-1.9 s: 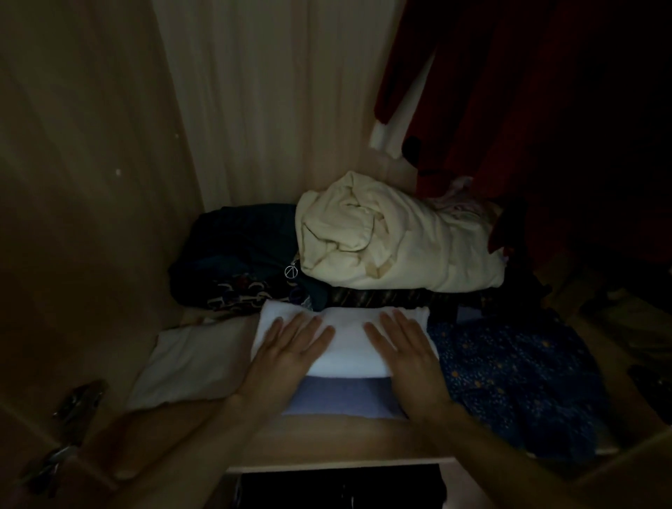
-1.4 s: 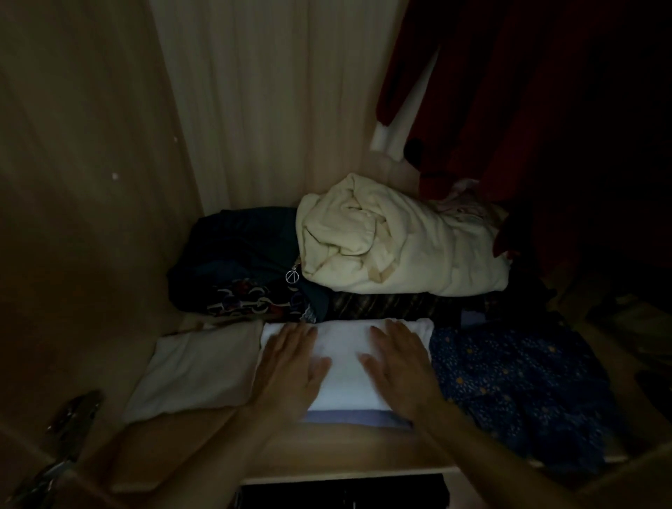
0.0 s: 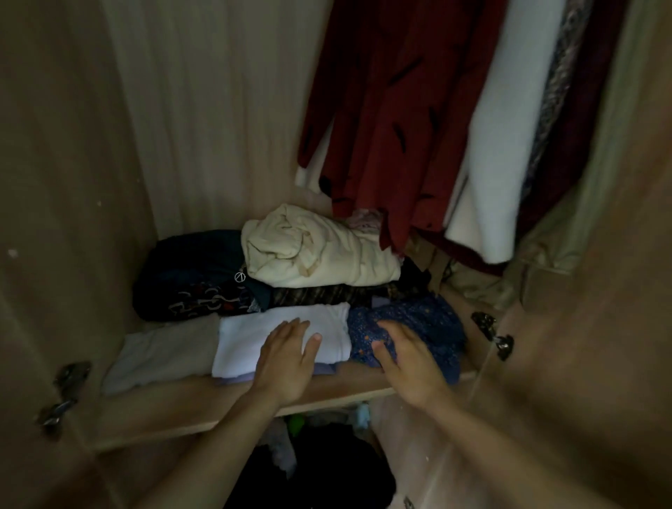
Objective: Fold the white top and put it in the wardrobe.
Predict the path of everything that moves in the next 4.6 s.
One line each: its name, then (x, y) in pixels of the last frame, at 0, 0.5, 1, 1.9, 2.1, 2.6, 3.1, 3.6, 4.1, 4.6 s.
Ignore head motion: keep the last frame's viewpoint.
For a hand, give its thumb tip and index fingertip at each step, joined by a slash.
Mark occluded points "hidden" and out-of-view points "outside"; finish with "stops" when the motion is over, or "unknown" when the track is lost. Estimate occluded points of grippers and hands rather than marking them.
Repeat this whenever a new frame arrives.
wooden wardrobe door: (598, 357) (598, 357) (598, 357) (598, 357) outside outside outside (623, 266) (555, 236) (513, 219)
left hand: (318, 334)/(306, 322) (445, 445)/(398, 413) outside/(519, 486) outside outside outside outside outside (505, 431)/(473, 409) (422, 378)/(394, 342)
right hand: (375, 339)/(378, 321) (536, 431)/(501, 381) outside outside outside outside outside outside (503, 396)/(564, 289) (414, 342)/(458, 251)

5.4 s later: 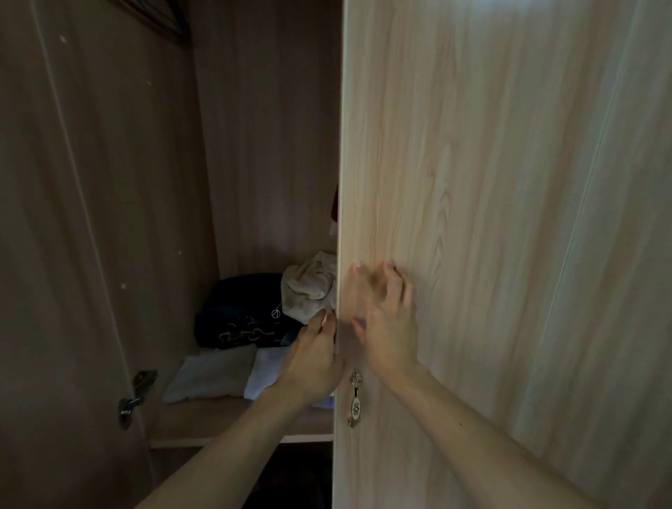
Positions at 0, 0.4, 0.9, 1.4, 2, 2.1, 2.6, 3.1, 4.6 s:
wooden wardrobe door: (454, 247) (453, 248) (452, 272) stops
wooden wardrobe door: (47, 273) (47, 273) (47, 273) (47, 273) (47, 273) (47, 273) (23, 287) (49, 311) (192, 266)
left hand: (341, 350)/(336, 311) (317, 345)/(311, 309) (302, 350)/(298, 312) (298, 390)/(288, 345) outside outside unknown
right hand: (355, 323)/(363, 264) (363, 318)/(363, 263) (345, 319)/(359, 264) (363, 368)/(376, 323) outside/(222, 497) outside outside outside (272, 440)/(306, 337)

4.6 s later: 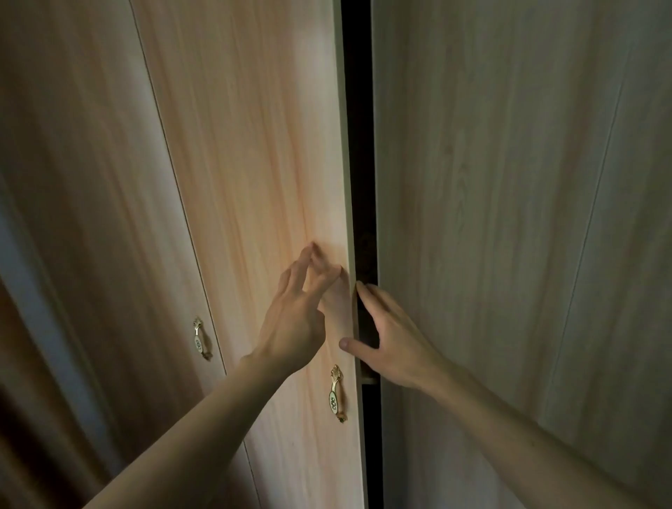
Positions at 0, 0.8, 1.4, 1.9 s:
wooden wardrobe door: (268, 241) (278, 225) (275, 220) (275, 220)
left hand: (314, 306)/(341, 265) (354, 291)/(358, 245) (363, 284)/(351, 233) (364, 283)/(353, 233)
right hand: (336, 338)/(356, 277) (367, 271)/(401, 222) (364, 260)/(412, 206) (367, 261)/(412, 209)

